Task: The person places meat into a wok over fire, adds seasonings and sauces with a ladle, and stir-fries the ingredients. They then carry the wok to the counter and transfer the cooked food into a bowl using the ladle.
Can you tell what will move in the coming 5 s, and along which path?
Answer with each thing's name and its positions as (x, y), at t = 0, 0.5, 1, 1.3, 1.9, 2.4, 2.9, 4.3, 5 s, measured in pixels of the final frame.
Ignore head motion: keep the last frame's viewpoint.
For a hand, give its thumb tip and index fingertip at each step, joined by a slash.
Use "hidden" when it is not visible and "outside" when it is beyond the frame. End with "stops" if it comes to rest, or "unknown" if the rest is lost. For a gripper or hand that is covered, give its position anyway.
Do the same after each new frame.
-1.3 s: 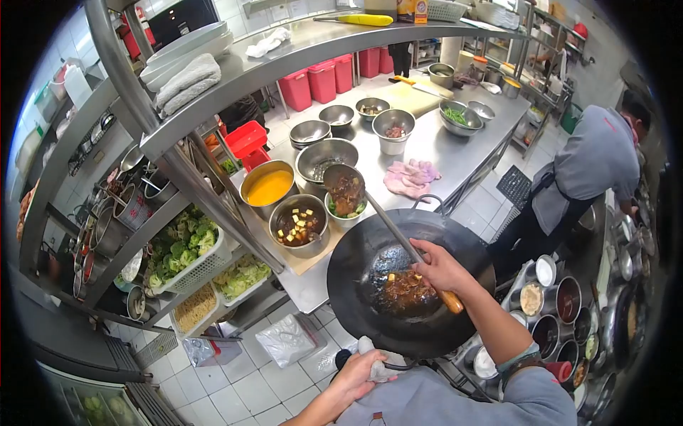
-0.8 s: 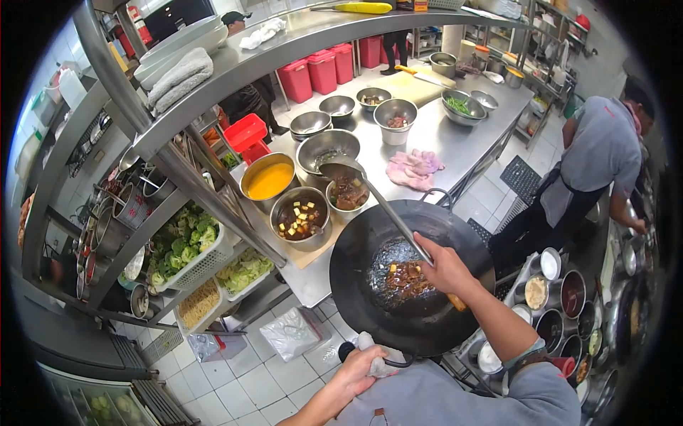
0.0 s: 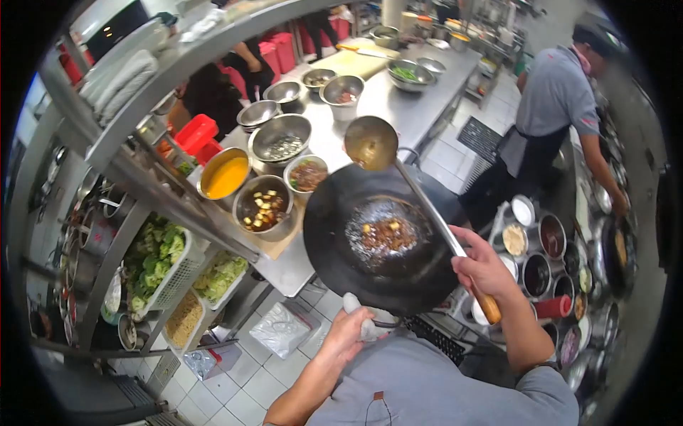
large black wok: (384, 236) (406, 230) (394, 227) (397, 226) (397, 227) (397, 240) (388, 250) (358, 293) (469, 294)
metal ladle with wooden handle: (418, 196) (427, 261) (464, 271) (429, 276) (459, 278) (395, 235) (353, 191) (342, 202) (602, 323)
white-grey cloth: (362, 317) (383, 296) (374, 309) (379, 302) (375, 304) (362, 310) (367, 325) (337, 350) (405, 377)
left hand: (374, 313)/(380, 308) (390, 296)/(394, 283) (383, 309)/(380, 292) (389, 302)/(370, 278) (383, 305)/(375, 283) (369, 304)/(374, 299) (376, 319)/(378, 315) (344, 351)/(349, 336) (413, 385)/(418, 351)
right hand: (454, 264)/(448, 231) (445, 305)/(441, 286) (472, 321)/(473, 300) (449, 316)/(445, 301) (471, 321)/(469, 302) (437, 291)/(423, 267) (391, 236)/(382, 206) (377, 252)/(372, 219) (551, 403)/(559, 363)

